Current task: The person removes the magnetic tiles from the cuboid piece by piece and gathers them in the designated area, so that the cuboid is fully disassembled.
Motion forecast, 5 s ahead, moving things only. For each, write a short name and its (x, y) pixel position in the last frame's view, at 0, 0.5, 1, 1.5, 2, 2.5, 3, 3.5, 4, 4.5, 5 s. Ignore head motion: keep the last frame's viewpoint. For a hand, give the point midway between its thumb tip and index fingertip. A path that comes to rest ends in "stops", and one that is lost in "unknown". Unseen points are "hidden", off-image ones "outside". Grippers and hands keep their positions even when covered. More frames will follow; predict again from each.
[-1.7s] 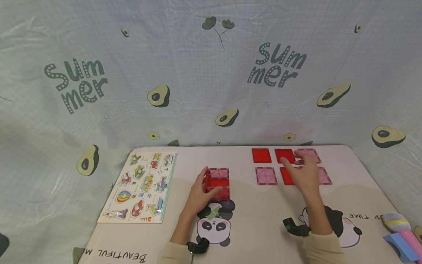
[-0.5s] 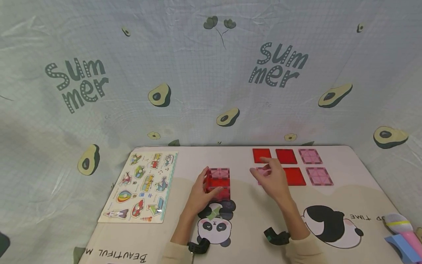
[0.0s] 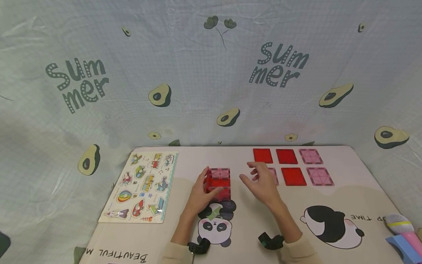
pink square magnetic tile: (220, 194) (220, 194) (220, 194) (219, 193) (219, 194) (219, 195) (219, 197) (220, 197) (230, 195) (242, 192) (252, 192)
right hand: (241, 171) (231, 178) (225, 185) (223, 191) (223, 193) (223, 196) (223, 198) (225, 199) (231, 196) (243, 191) (253, 190)

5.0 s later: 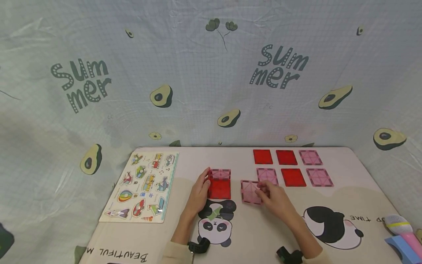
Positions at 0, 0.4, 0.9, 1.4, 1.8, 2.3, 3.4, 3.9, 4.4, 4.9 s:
pink square magnetic tile: (252, 192) (259, 195) (265, 197) (271, 201) stops
right hand: (254, 190) (262, 192) (269, 196) (275, 202) (276, 202) (276, 202) (275, 188) (267, 180) (253, 174) (241, 173)

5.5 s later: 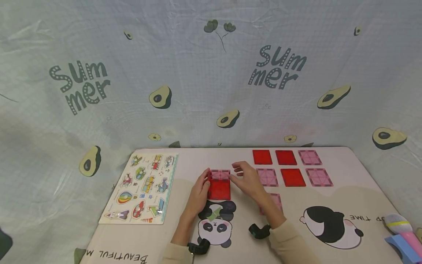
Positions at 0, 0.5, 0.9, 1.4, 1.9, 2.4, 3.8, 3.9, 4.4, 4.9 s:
pink square magnetic tile: (220, 175) (220, 175) (220, 175) (220, 174) (221, 173) (223, 170) (239, 167) (242, 167) (255, 171) (267, 175)
right hand: (228, 171) (223, 172) (224, 175) (224, 175) (224, 174) (225, 172) (241, 170) (244, 170) (257, 173) (270, 176)

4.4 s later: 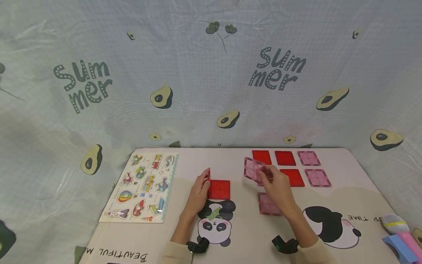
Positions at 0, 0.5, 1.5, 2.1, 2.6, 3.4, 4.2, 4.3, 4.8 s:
pink square magnetic tile: (255, 171) (266, 175) (288, 189) (299, 200) (299, 202) (298, 205) stops
right hand: (257, 173) (269, 176) (291, 185) (304, 194) (305, 196) (301, 203) (298, 192) (295, 189) (281, 177)

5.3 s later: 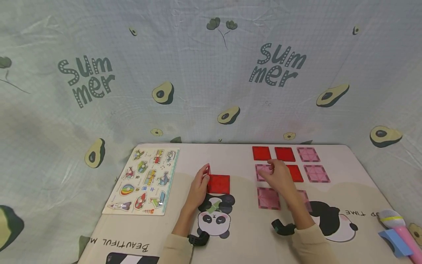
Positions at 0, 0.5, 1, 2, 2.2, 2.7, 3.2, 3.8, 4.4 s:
red square magnetic tile: (219, 184) (219, 184) (219, 184) (220, 184) (220, 184) (220, 184) (221, 185) (223, 182) (226, 180)
left hand: (206, 170) (206, 170) (206, 170) (206, 170) (205, 170) (206, 170) (202, 170) (198, 172) (197, 176)
right hand: (260, 167) (244, 168) (234, 173) (222, 183) (222, 184) (222, 185) (222, 186) (224, 182) (228, 178)

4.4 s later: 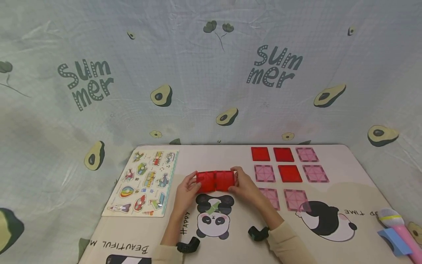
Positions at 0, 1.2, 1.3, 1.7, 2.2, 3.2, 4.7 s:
red square magnetic tile: (225, 180) (247, 171) (249, 171) (266, 172) (286, 173) (322, 187) (324, 199)
red square magnetic tile: (206, 182) (208, 186) (209, 187) (213, 191) (218, 192) (239, 211) (269, 232)
left hand: (196, 177) (198, 184) (199, 185) (202, 188) (207, 190) (227, 207) (258, 227)
right hand: (227, 179) (250, 172) (254, 172) (269, 173) (292, 172) (332, 184) (325, 197)

